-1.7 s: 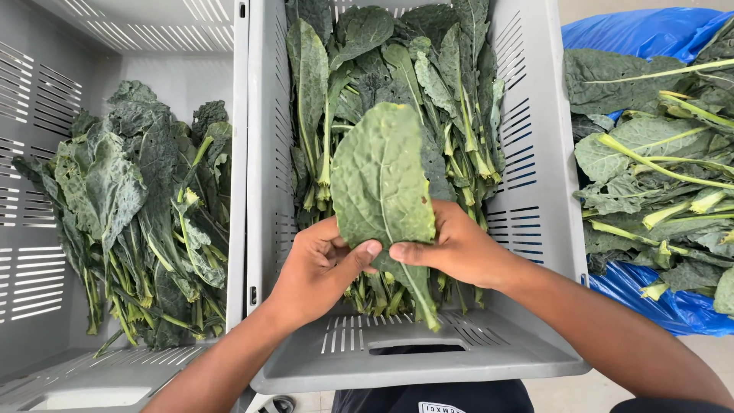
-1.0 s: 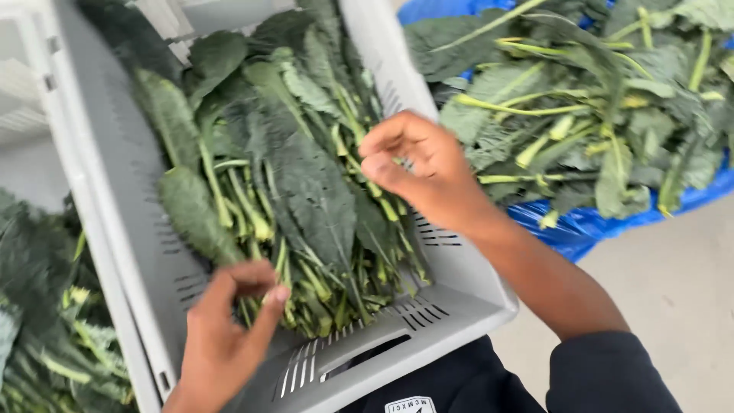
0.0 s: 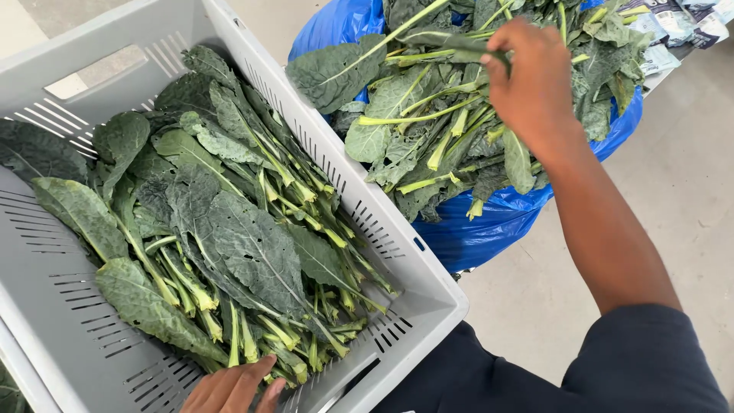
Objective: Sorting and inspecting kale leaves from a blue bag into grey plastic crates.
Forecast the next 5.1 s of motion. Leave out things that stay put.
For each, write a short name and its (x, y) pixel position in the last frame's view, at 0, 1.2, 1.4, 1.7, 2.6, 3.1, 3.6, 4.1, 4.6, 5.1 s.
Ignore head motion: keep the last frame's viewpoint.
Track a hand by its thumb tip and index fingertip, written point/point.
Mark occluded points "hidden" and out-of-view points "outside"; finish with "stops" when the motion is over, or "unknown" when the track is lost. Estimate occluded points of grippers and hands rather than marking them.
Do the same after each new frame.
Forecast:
curled grey-green kale leaf: (456, 44) (222, 346) (231, 345) (219, 365) (272, 321) (254, 312) (283, 304) (276, 317) (277, 315) (266, 293)
left hand: (278, 380)/(270, 354) (186, 366)/(157, 346) (232, 358)/(204, 338) (253, 355)/(233, 330) (248, 342)/(231, 323) (219, 339)/(192, 335) (249, 356)/(242, 306) (257, 344)/(229, 327) (212, 334)/(207, 321) (230, 345)/(197, 302)
right hand: (486, 68)/(494, 62) (265, 326)/(257, 318) (279, 318)/(264, 307) (272, 355)/(245, 335) (268, 316)/(269, 308) (266, 298)/(259, 296) (271, 278)/(292, 279) (271, 316)/(256, 303) (260, 307)/(259, 291) (274, 336)/(242, 305)

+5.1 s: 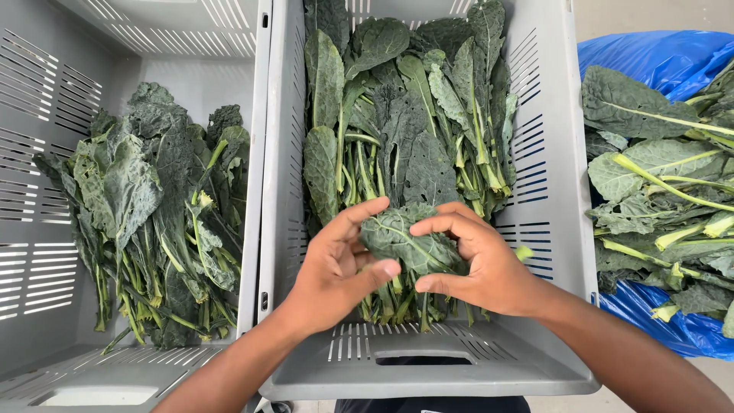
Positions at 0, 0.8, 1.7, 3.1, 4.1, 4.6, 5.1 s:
curled grey-green kale leaf: (411, 239) (410, 230) (498, 119) stops
left hand: (391, 261)/(389, 209) (371, 248)/(363, 191) (360, 264)/(358, 254) (365, 286)/(365, 265) (388, 292)/(398, 274) (391, 297)/(403, 275) (396, 305)/(407, 278)
right hand: (421, 280)/(411, 236) (451, 253)/(443, 226) outside outside outside unknown

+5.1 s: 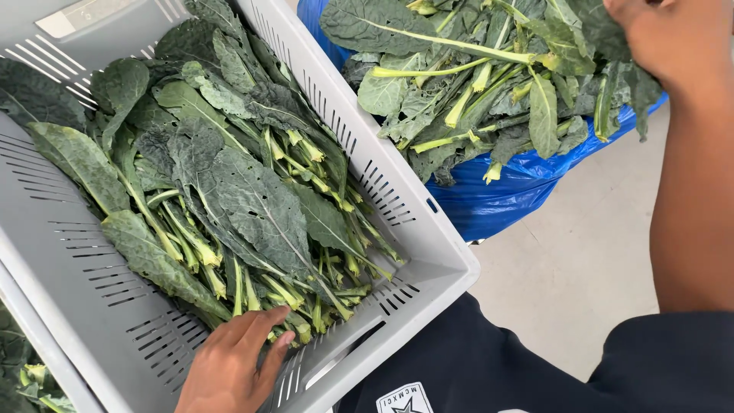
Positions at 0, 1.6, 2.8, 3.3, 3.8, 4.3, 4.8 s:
ragged kale leaf with long thick stem: (625, 57) (630, 93) (246, 280) (271, 310) (282, 307) (284, 305) (283, 301)
left hand: (288, 338)/(284, 307) (290, 345)/(286, 311) (242, 322)/(241, 301) (251, 321)/(249, 303) (248, 318)/(246, 312) (280, 328)/(273, 308) (235, 317)/(244, 301)
right hand: (624, 6)/(629, 3) outside/(726, 79) (274, 386)/(254, 388) (260, 336)/(260, 318) (263, 322)/(274, 304) (269, 290)/(274, 289) (270, 292)/(271, 291)

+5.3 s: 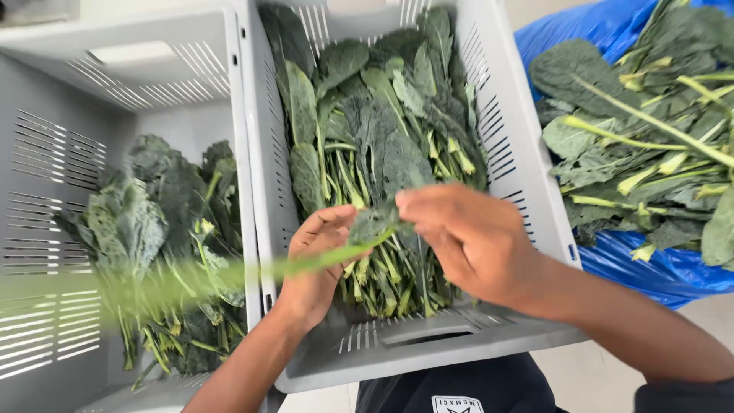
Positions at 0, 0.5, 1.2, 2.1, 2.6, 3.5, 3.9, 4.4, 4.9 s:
ragged kale leaf with long thick stem: (378, 227) (130, 189) (146, 233) hidden hidden hidden hidden hidden hidden
broad dark kale leaf with pale stem: (583, 80) (583, 80) (583, 80) (524, 118) (552, 151) (352, 169) stops
kale leaf with thin curved stem: hidden hidden hidden (668, 151) (668, 151) (668, 151) outside (670, 173) (519, 204)
left hand: (341, 228)/(351, 213) (391, 287)/(390, 254) (376, 301)/(387, 259) (530, 85)/(499, 39) (604, 114)/(594, 115) (447, 249)/(438, 205) (647, 213)/(673, 144) (622, 155)/(599, 122) (515, 155)/(499, 122)
right hand: (421, 219)/(411, 207) (139, 184)/(84, 189) (498, 214)/(497, 195) (680, 280)/(699, 288) (580, 239)/(584, 206) (648, 170)/(665, 137) outside outside outside/(620, 291)

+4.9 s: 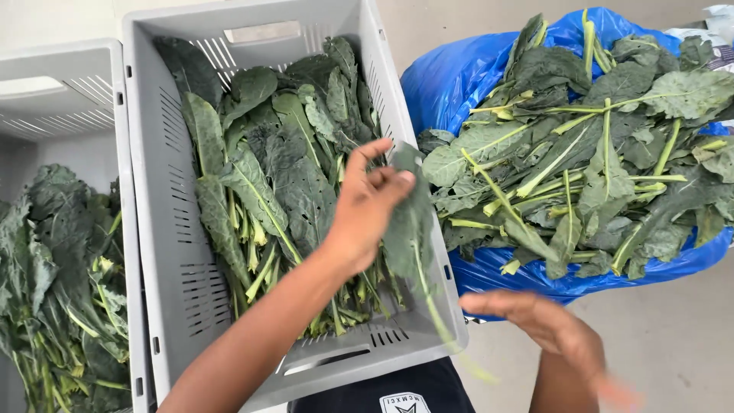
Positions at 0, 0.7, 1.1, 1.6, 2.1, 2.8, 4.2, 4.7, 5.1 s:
kale leaf with thin curved stem: (411, 224) (417, 235) (228, 211) hidden hidden hidden hidden hidden hidden
long pale green kale leaf: hidden hidden hidden hidden hidden (542, 108) hidden (277, 134) (277, 134)
small yellowish kale leaf: hidden hidden hidden hidden hidden (690, 148) hidden (351, 164) (400, 171)
dark narrow kale leaf with thick stalk: hidden hidden hidden hidden hidden (593, 152) (497, 145) (516, 137) (505, 116)
left hand: (406, 178)/(395, 147) (392, 220)/(373, 211) (260, 231)/(247, 210) (93, 256)/(47, 224) (352, 335)/(353, 304) (513, 243)/(471, 149) (507, 202)/(505, 207) (521, 202)/(520, 209) (515, 225)/(516, 213)
right hand: (620, 389)/(496, 303) (442, 247)/(447, 234) (398, 269)/(401, 240) (449, 246)/(457, 235) (482, 203)/(493, 184) outside (541, 151)/(522, 106) (352, 196)/(336, 188) (402, 135)/(388, 134)

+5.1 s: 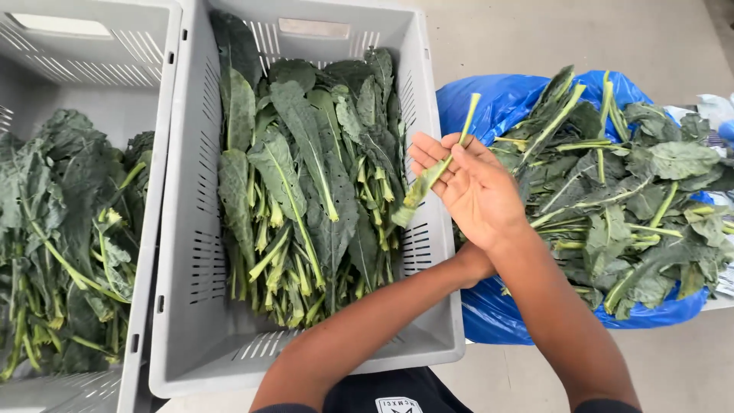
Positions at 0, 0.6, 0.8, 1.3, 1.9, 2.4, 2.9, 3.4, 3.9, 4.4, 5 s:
small yellowish kale leaf: (424, 186) (329, 162) (111, 130) (73, 172) (73, 172) (73, 172) (73, 172) (73, 172) (73, 172) (73, 172) hidden
dark narrow kale leaf with thick stalk: (533, 155) (532, 174) (538, 198) (539, 212) (542, 238) (553, 99) (133, 189) (39, 262) (39, 262) (39, 262) hidden
slender kale leaf with pale midrib: (591, 202) (585, 211) hidden hidden hidden (512, 223) (505, 216) (497, 208) (413, 174) (116, 213) hidden
left hand: (528, 257)/(529, 246) (542, 237)/(541, 241) (552, 234)/(544, 238) (539, 233)/(552, 219) (499, 275)/(515, 263) (428, 239)/(443, 240) (448, 252)/(455, 237) (419, 227)/(420, 228) (301, 235)/(318, 240) (107, 281)/(28, 266) (239, 285)/(225, 272)
right hand: (460, 147)/(447, 144) (293, 197)/(277, 183) (73, 272)/outside (437, 228)/(441, 207) (569, 224)/(555, 192) (583, 164)/(596, 169) (159, 148)/(145, 159) (503, 144)/(491, 127) (653, 194)/(647, 189) (550, 193)/(552, 185) (558, 235)/(580, 205)

